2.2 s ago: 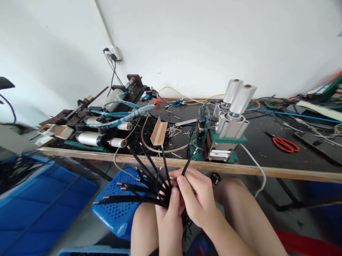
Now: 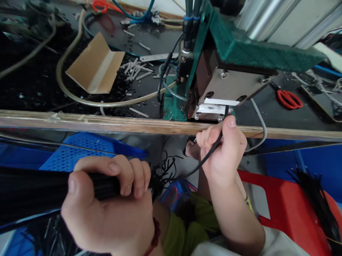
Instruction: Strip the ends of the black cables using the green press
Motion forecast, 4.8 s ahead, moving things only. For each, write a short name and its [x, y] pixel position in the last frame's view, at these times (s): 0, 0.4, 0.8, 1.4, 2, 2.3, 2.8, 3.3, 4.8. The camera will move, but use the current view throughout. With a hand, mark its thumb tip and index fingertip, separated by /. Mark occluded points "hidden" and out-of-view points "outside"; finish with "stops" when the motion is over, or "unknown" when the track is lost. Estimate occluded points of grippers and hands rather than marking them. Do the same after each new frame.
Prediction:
bundle of black cables: [61, 191] [64, 189] [61, 191] [63, 188] [62, 187] [62, 185] [52, 186] outside hidden
black cable: [217, 142] [212, 143] [212, 141] [218, 138] [215, 139] [215, 139] [210, 143] [204, 151] hidden
left hand: [78, 157]/[117, 179] [83, 155]/[119, 178] [81, 157]/[118, 179] [87, 154]/[121, 176] stops
right hand: [227, 115]/[208, 147] [207, 124]/[199, 154] [211, 122]/[199, 150] [212, 118]/[206, 152] [212, 118]/[202, 154] [212, 119]/[202, 154] [211, 119]/[197, 152] [204, 136]/[192, 162] [178, 163]/[170, 170]

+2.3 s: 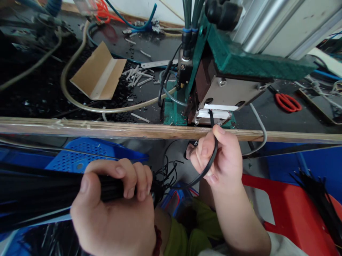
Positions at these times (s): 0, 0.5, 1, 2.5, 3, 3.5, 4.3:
bundle of black cables: [67, 192] [56, 193] outside hidden hidden hidden hidden
black cable: [216, 144] [211, 147] [206, 155] hidden hidden hidden hidden
left hand: [92, 160]/[122, 182] [93, 162]/[121, 183] [92, 163]/[116, 187] unknown
right hand: [212, 124]/[204, 159] [211, 125]/[198, 157] [205, 141]/[194, 166] [180, 168]/[172, 175] unknown

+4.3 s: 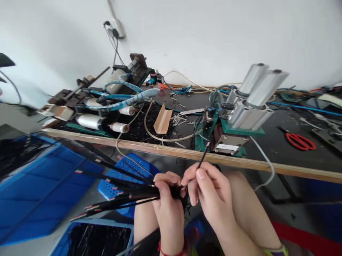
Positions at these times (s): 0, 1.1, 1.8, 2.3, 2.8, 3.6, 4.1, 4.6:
bundle of black cables: [142, 191] [163, 175] [163, 175] [163, 175] [164, 175] [164, 174] [164, 173] [155, 171]
black cable: [200, 165] [234, 161] [234, 160] [233, 159] [232, 159] [232, 159] [232, 159] [229, 161]
left hand: [160, 177]/[176, 183] [161, 161]/[180, 173] [157, 165]/[182, 171] [160, 164]/[182, 172] [161, 164]/[183, 172] [160, 164]/[183, 172] [164, 162]/[180, 172] [167, 160]/[179, 174]
right hand: [197, 166]/[187, 182] [227, 148]/[230, 169] [230, 145]/[231, 166] [233, 142]/[230, 167] [229, 146]/[230, 166] [233, 140]/[231, 167] [227, 146]/[230, 166] [226, 145]/[226, 166]

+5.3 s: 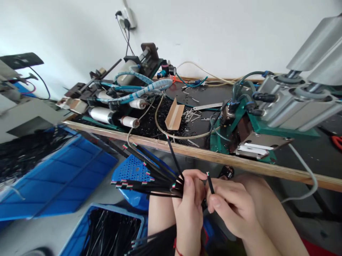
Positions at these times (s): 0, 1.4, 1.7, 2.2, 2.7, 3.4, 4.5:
bundle of black cables: [163, 182] [154, 182] [156, 181] [157, 184] [159, 179] [177, 177] [179, 173]
black cable: [212, 189] [224, 187] [202, 179] hidden hidden hidden hidden
black cable: [176, 162] [166, 162] [176, 157] [193, 157] [230, 160] [263, 170] [259, 164]
left hand: [188, 173]/[205, 180] [171, 174]/[184, 175] [180, 170]/[186, 181] [190, 172]/[189, 182] [182, 169]/[193, 175] [182, 159]/[197, 174] [182, 158]/[197, 171]
right hand: [211, 193]/[215, 215] [221, 190]/[213, 196] [201, 176]/[196, 176] [199, 175]/[190, 167] [227, 158]/[212, 176] [253, 154]/[255, 181] [252, 148]/[252, 167]

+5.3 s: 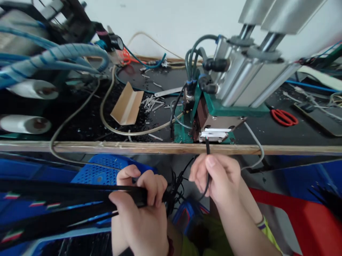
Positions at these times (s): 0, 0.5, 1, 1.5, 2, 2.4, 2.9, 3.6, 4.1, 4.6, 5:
bundle of black cables: [94, 202] [74, 216] [49, 252] [84, 240] [95, 226] [105, 215] [108, 202] [117, 200] [116, 199] [114, 200] [95, 206]
black cable: [208, 165] [186, 184] hidden hidden hidden hidden hidden hidden hidden hidden hidden
black cable: hidden hidden [88, 186] [130, 179] [156, 169] [216, 156] [220, 162] [219, 155] [218, 154] [217, 156] [210, 164]
left hand: [109, 182]/[141, 177] [111, 190]/[133, 194] [89, 225]/[141, 217] [126, 221]/[153, 204] unknown
right hand: [203, 154]/[197, 180] [179, 188]/[181, 210] [184, 170]/[184, 172] [124, 224]/[105, 210] [148, 179]/[143, 192] [212, 150]/[208, 179] [213, 146]/[213, 172] [212, 139]/[213, 162] [211, 137]/[214, 161] [210, 137]/[210, 160] [204, 154]/[201, 176]

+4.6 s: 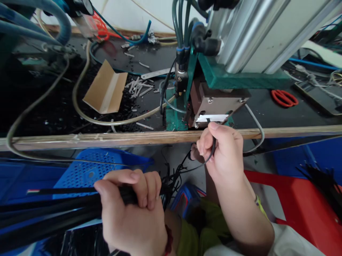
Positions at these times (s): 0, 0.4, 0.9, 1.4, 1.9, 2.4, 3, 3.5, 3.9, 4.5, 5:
bundle of black cables: [83, 210] [53, 222] [69, 221] [58, 233] outside outside [70, 221] [100, 194] [94, 196] [92, 199] outside
black cable: [214, 144] [207, 154] [157, 190] [163, 190] [181, 162] [173, 191] hidden hidden hidden hidden hidden
black cable: hidden hidden hidden hidden hidden hidden hidden hidden hidden [154, 177] [209, 150]
left hand: [96, 175]/[136, 186] [106, 176]/[141, 189] [141, 182]/[153, 179] [129, 185]/[140, 180] [120, 204]/[128, 205] [117, 214]/[122, 225] [117, 203]/[127, 197] unknown
right hand: [206, 123]/[207, 149] [200, 143]/[197, 168] [153, 193]/[173, 211] [165, 201]/[168, 212] [182, 165]/[177, 161] [171, 194]/[167, 183] [147, 231]/[137, 217] [144, 213]/[124, 186] [149, 207]/[157, 211] [137, 190]/[138, 208] [211, 141]/[197, 169]

